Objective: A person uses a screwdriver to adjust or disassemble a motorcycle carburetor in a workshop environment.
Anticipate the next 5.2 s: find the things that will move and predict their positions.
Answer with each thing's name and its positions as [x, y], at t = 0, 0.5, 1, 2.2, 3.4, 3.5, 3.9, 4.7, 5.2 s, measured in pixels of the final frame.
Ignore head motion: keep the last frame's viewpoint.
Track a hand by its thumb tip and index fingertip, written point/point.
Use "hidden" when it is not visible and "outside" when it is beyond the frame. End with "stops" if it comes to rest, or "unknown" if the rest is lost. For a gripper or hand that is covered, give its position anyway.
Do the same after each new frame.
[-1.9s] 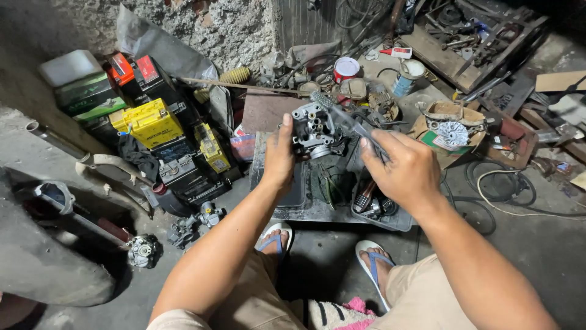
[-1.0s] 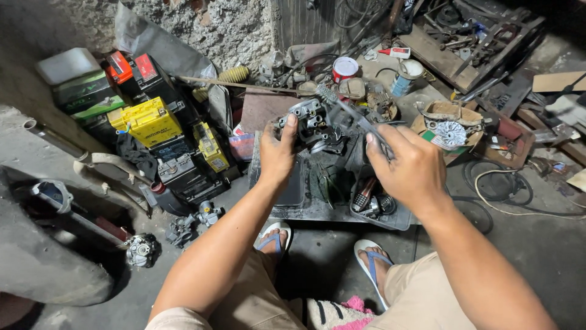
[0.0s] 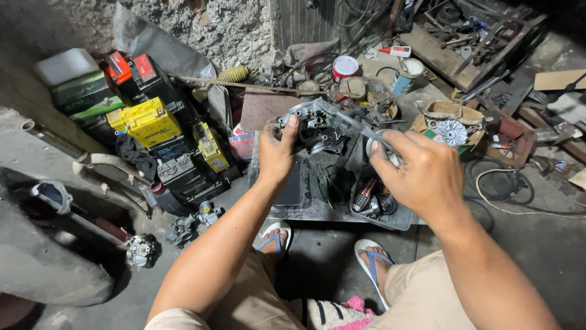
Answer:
silver metal carburetor body: [308, 123] [306, 122] [305, 123] [296, 121] stops
grey and green toothbrush: [355, 125] [351, 132] [353, 133] [349, 135] stops
right hand: [375, 144]/[379, 139] [369, 152]/[372, 148] [372, 153]/[374, 147] [367, 158]/[370, 152] [363, 154]/[368, 146] [363, 156]/[369, 150] [362, 156]/[367, 148] stops

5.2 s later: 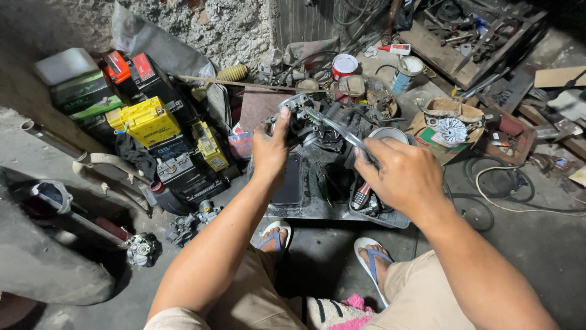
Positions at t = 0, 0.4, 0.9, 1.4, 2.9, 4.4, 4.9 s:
silver metal carburetor body: [296, 119] [298, 119] [299, 119] [292, 115] [299, 119] [307, 125] [305, 122]
grey and green toothbrush: [342, 132] [343, 127] [337, 136] [346, 122] [347, 129] [350, 129] [354, 116]
left hand: [278, 113]/[274, 127] [280, 118]/[277, 132] [293, 116]/[281, 130] [270, 110]/[281, 125] [280, 106]/[291, 124] [288, 112]/[289, 127] [286, 106]/[293, 124]
right hand: [357, 155]/[363, 148] [359, 151]/[364, 143] [355, 157]/[359, 150] [361, 141]/[364, 136] [359, 144]/[364, 139] [360, 143]/[365, 137] [367, 136]/[370, 130]

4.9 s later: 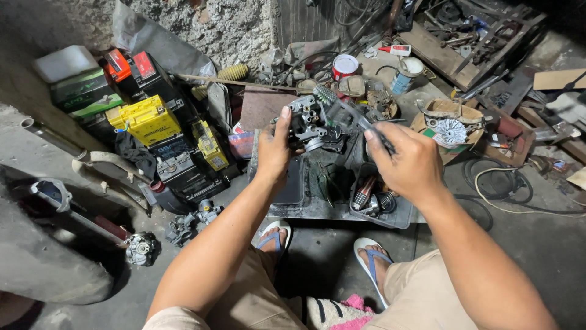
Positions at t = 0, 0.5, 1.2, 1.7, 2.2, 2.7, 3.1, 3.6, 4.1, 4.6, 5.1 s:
silver metal carburetor body: [307, 122] [305, 122] [302, 123] [304, 123] [300, 121] [296, 116] [292, 125] [274, 124] [280, 122] stops
grey and green toothbrush: [356, 116] [349, 126] [351, 122] [347, 118] [345, 118] [352, 119] [341, 141] [340, 120] [323, 151] [313, 170] [344, 127]
left hand: [289, 106]/[295, 124] [290, 110]/[290, 124] [290, 121]/[278, 125] [282, 110]/[290, 125] [274, 107]/[292, 113] [262, 107]/[274, 114] [282, 125]/[272, 128] [241, 109]/[275, 120] [250, 108]/[277, 115] [259, 114]/[286, 120] [281, 118]/[272, 125]
right hand: [369, 136]/[372, 130] [360, 143]/[364, 138] [363, 142]/[369, 137] [362, 141]/[364, 137] [360, 140]/[362, 133] [369, 142]/[372, 131] [355, 155]/[353, 149] [359, 139]/[356, 135] [328, 189]/[327, 185] [328, 191]/[332, 191] [356, 137]/[362, 147]

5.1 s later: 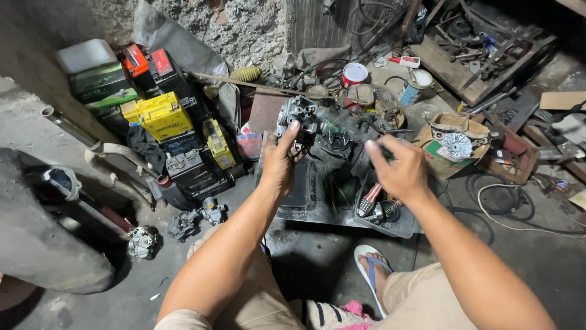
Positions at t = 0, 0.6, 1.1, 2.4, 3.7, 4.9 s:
silver metal carburetor body: [297, 121] [295, 126] [295, 124] [299, 125] [314, 135] [309, 131]
grey and green toothbrush: [357, 134] [339, 152] [350, 148] [340, 151] [354, 135] [352, 138]
left hand: [298, 121]/[286, 128] [312, 146]/[279, 137] [309, 144]/[277, 133] [311, 136]/[281, 134] [313, 133]/[300, 139] [291, 120]/[298, 134]
right hand: [368, 144]/[374, 154] [355, 160]/[359, 184] [359, 152]/[366, 156] [355, 153]/[358, 177] [365, 150]/[370, 147] [363, 153]/[365, 150]

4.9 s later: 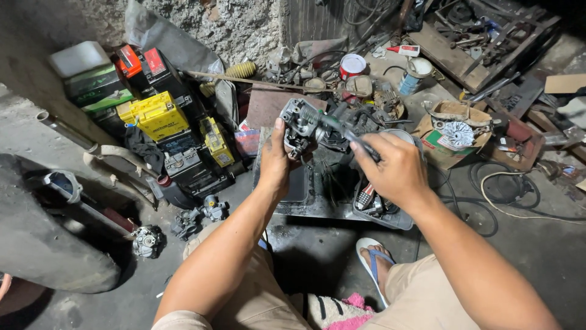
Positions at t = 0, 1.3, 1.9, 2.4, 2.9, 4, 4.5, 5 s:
grey and green toothbrush: [343, 131] [352, 125] [357, 122] [356, 120] [354, 121] [351, 132] [350, 135] [341, 139]
left hand: [280, 115]/[290, 130] [293, 131]/[281, 137] [289, 130]/[278, 137] [291, 127]/[289, 133] [271, 115]/[289, 120] [270, 111]/[297, 123] [270, 114]/[295, 121] [263, 115]/[293, 124]
right hand: [354, 146]/[357, 143] [365, 140]/[370, 137] [373, 138]/[377, 136] [370, 137]/[374, 134] [366, 140]/[370, 135] [361, 146]/[367, 140] [359, 148]/[364, 142] [353, 154]/[359, 148]

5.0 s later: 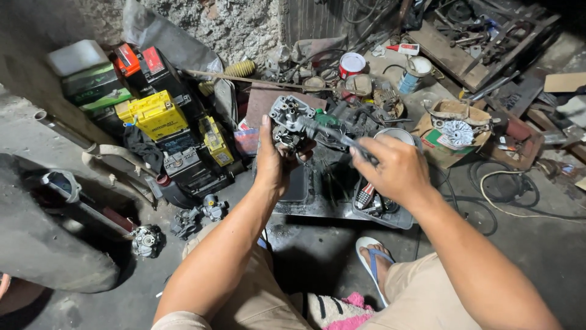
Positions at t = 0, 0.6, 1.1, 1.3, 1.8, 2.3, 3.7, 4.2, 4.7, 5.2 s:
silver metal carburetor body: [292, 123] [293, 122] [295, 124] [301, 126] [291, 123] [298, 125] [314, 130] [311, 129] stops
grey and green toothbrush: [341, 138] [331, 146] [332, 146] [328, 143] [327, 144] [332, 139] [342, 126] [345, 130] stops
left hand: [263, 115]/[293, 123] [261, 114]/[295, 123] [267, 117]/[292, 128] [276, 117]/[291, 130] [263, 114]/[280, 121] [270, 118]/[290, 125] [293, 124]/[294, 136] [292, 131]/[284, 139] [288, 132]/[284, 140] [294, 130]/[286, 137]
right hand: [353, 154]/[359, 147] [349, 159]/[354, 152] [348, 159]/[351, 152] [342, 159]/[345, 152] [341, 159]/[343, 152] [342, 155]/[343, 147] [355, 146]/[357, 141] [354, 147]/[359, 142] [359, 148]/[364, 141] [362, 147]/[368, 141]

